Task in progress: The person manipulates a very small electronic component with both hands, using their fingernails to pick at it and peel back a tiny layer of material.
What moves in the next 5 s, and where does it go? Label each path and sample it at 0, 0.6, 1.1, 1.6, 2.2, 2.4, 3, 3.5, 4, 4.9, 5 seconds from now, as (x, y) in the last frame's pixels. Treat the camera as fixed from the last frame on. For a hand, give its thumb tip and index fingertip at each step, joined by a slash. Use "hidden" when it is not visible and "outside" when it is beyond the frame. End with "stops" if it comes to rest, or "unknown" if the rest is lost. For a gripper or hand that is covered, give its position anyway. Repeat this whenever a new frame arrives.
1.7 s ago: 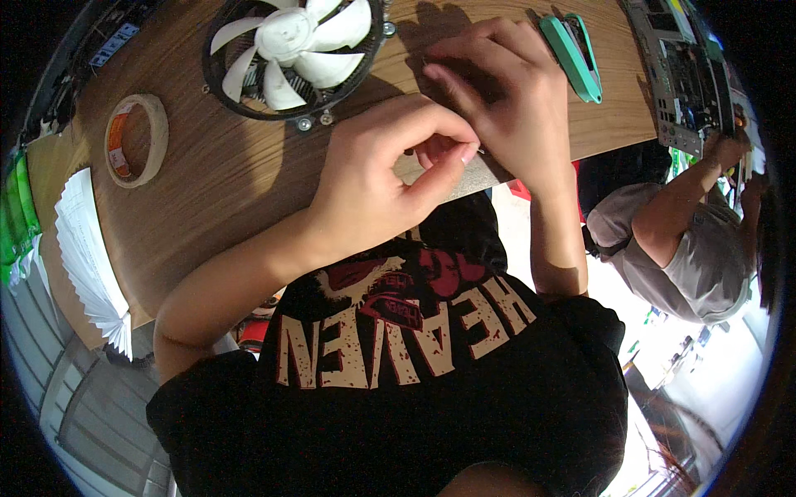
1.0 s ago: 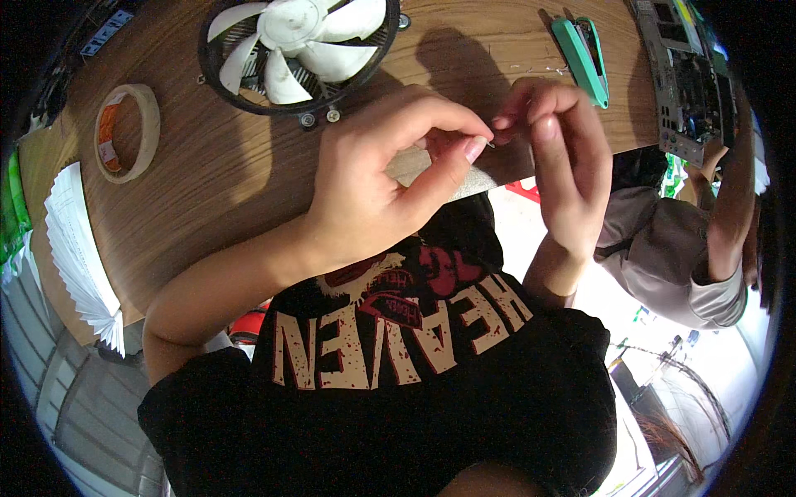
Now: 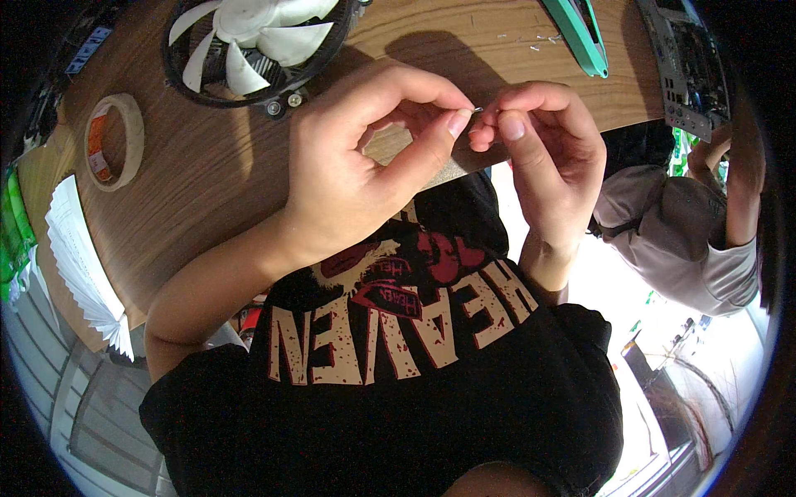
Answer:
tiny silver staple-like metal piece: (478, 111) (480, 113) (479, 114) (475, 109) (480, 112) (476, 107) (462, 116) (478, 116) (474, 111) (477, 118) (476, 118)
right hand: (503, 122)/(506, 97) (510, 122)/(531, 94) (489, 131)/(549, 116) (479, 131)/(540, 104) (483, 131)/(537, 102) (475, 129)/(534, 102) (477, 133)/(536, 111) (492, 128)/(554, 114) (492, 125)/(540, 110) (496, 131)/(530, 105) (497, 130)/(531, 104)

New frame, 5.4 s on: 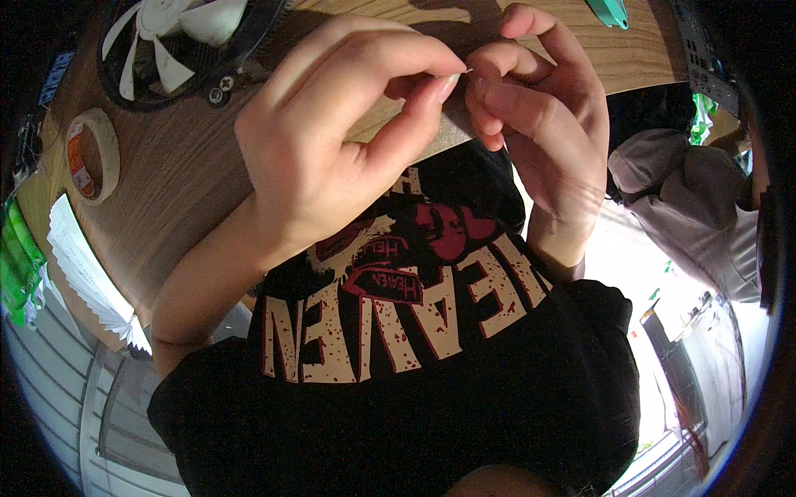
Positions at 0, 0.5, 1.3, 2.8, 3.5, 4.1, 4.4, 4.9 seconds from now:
tiny silver staple-like metal piece: (470, 71) (473, 82) (478, 99) (461, 92) (439, 44) (448, 47) (447, 47) (441, 41)
left hand: (427, 77)/(451, 55) (426, 84)/(449, 67) (432, 90)/(451, 75) (423, 90)/(441, 68) (424, 41)/(433, 10) (430, 43)/(451, 20) (412, 42)/(424, 17) (401, 40)/(413, 15)
right hand: (501, 93)/(513, 40) (492, 90)/(519, 33) (496, 116)/(477, 69) (477, 113)/(471, 89) (464, 64)/(456, 48) (468, 62)/(463, 48) (468, 65)/(467, 50) (459, 65)/(450, 43)

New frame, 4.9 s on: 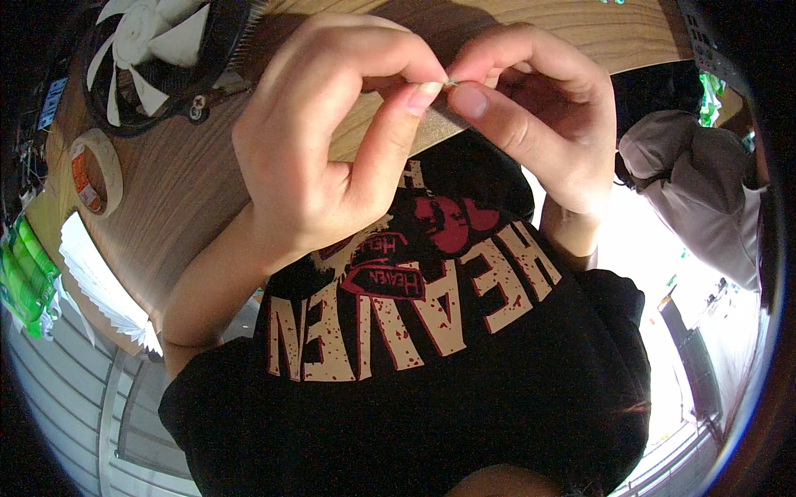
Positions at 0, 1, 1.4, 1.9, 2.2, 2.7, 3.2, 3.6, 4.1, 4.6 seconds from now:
tiny silver staple-like metal piece: (449, 83) (451, 86) (453, 92) (441, 87) (444, 89) (479, 84) (465, 88) (468, 93) (441, 76) (445, 78)
left hand: (410, 84)/(422, 62) (432, 85)/(456, 59) (420, 92)/(441, 68) (393, 88)/(404, 68) (392, 87)/(397, 62) (407, 90)/(433, 50) (422, 101)/(436, 64) (424, 99)/(434, 74) (424, 90)/(429, 65) (419, 90)/(426, 69)
right hand: (466, 105)/(458, 82) (471, 103)/(463, 78) (470, 104)/(465, 85) (463, 106)/(459, 79) (462, 106)/(458, 85) (499, 91)/(483, 82) (488, 99)/(477, 90) (492, 100)/(482, 84) (464, 89)/(457, 58) (456, 89)/(461, 61)

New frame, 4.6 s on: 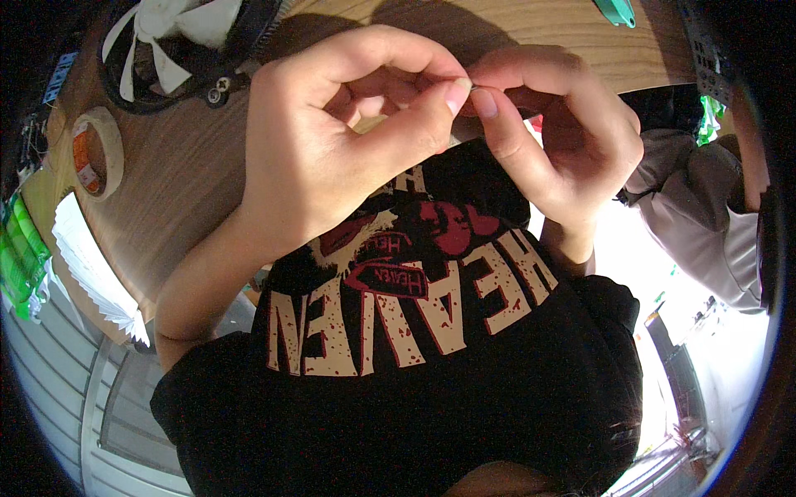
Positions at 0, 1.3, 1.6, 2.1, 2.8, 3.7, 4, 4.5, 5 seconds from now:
tiny silver staple-like metal piece: (473, 86) (483, 93) (484, 96) (477, 94) (483, 102) (482, 107) (489, 109) (495, 103) (484, 94)
left hand: (449, 95)/(456, 75) (430, 98)/(455, 71) (436, 96)/(448, 72) (434, 98)/(444, 78) (436, 101)/(450, 73) (432, 101)/(453, 77) (430, 103)/(457, 79) (446, 112)/(482, 65) (429, 99)/(452, 62)
right hand: (480, 97)/(489, 71) (488, 104)/(503, 90) (483, 94)/(506, 83) (470, 98)/(493, 83) (476, 116)/(490, 73) (476, 117)/(482, 90) (491, 118)/(498, 97) (498, 110)/(505, 93) (489, 101)/(500, 85)

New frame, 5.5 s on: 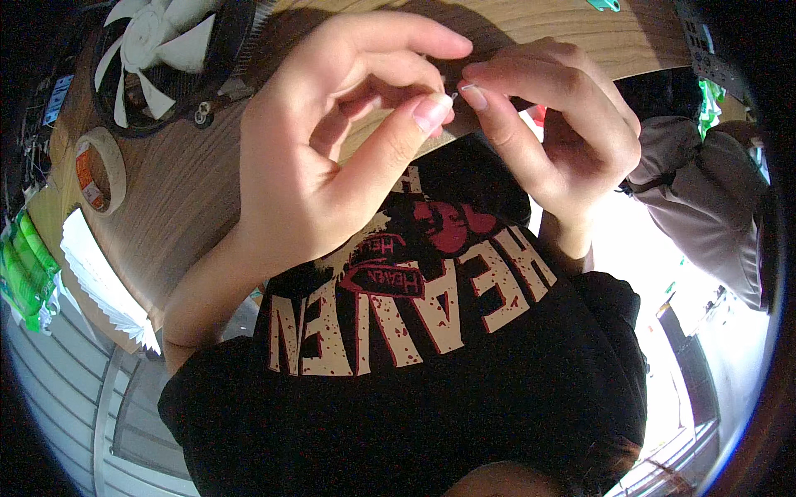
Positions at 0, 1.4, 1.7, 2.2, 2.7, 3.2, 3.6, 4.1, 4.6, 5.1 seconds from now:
tiny silver staple-like metal piece: (466, 86) (462, 113) (460, 120) (461, 125) (454, 123) (461, 116) (472, 115) (460, 121) (474, 114) (472, 117)
left hand: (425, 96)/(431, 33) (426, 113)/(412, 44) (426, 125)/(416, 56) (432, 122)/(423, 55) (427, 123)/(419, 56) (428, 104)/(454, 96) (433, 119)/(453, 115) (420, 108)/(441, 117) (430, 129)/(464, 77) (430, 113)/(448, 94)
right hand: (473, 91)/(484, 74) (480, 122)/(475, 100) (479, 135)/(467, 108) (484, 135)/(477, 112) (482, 133)/(478, 106) (488, 124)/(489, 105) (488, 120)/(484, 100) (480, 125)/(478, 111) (494, 121)/(487, 106) (493, 131)/(486, 115)

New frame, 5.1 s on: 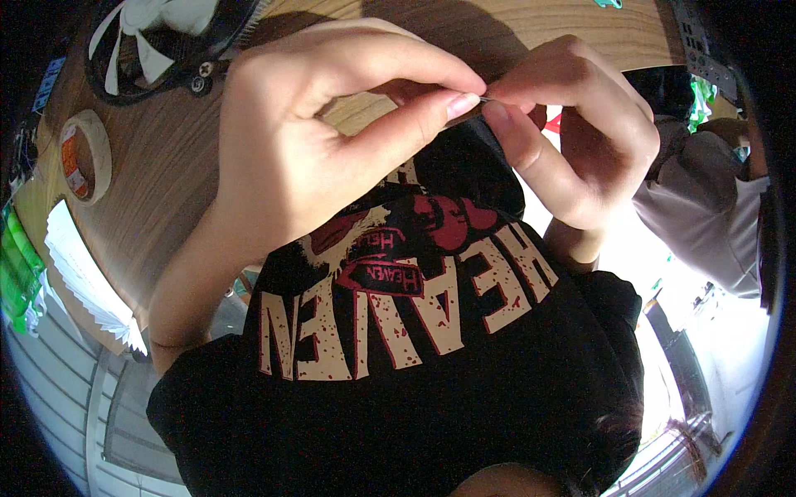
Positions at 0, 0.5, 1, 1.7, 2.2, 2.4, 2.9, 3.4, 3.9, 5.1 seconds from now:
tiny silver staple-like metal piece: (485, 99) (481, 94) (460, 87) (462, 89) (462, 87) (460, 78) (461, 79) (453, 107) (460, 117) outside
left hand: (442, 95)/(463, 76) (439, 93)/(458, 71) (428, 97)/(429, 80) (434, 96)/(431, 95) (438, 96)/(431, 96) (436, 88)/(433, 89) (434, 86)/(434, 91) (434, 116)/(433, 111) (445, 125)/(439, 122) outside
right hand: (504, 115)/(501, 98) (491, 110)/(490, 96) (476, 87)/(476, 67) (481, 87)/(482, 74) (473, 94)/(483, 79) (472, 95)/(477, 72) (479, 88)/(477, 59) (478, 112)/(483, 103) (481, 127)/(491, 121) outside

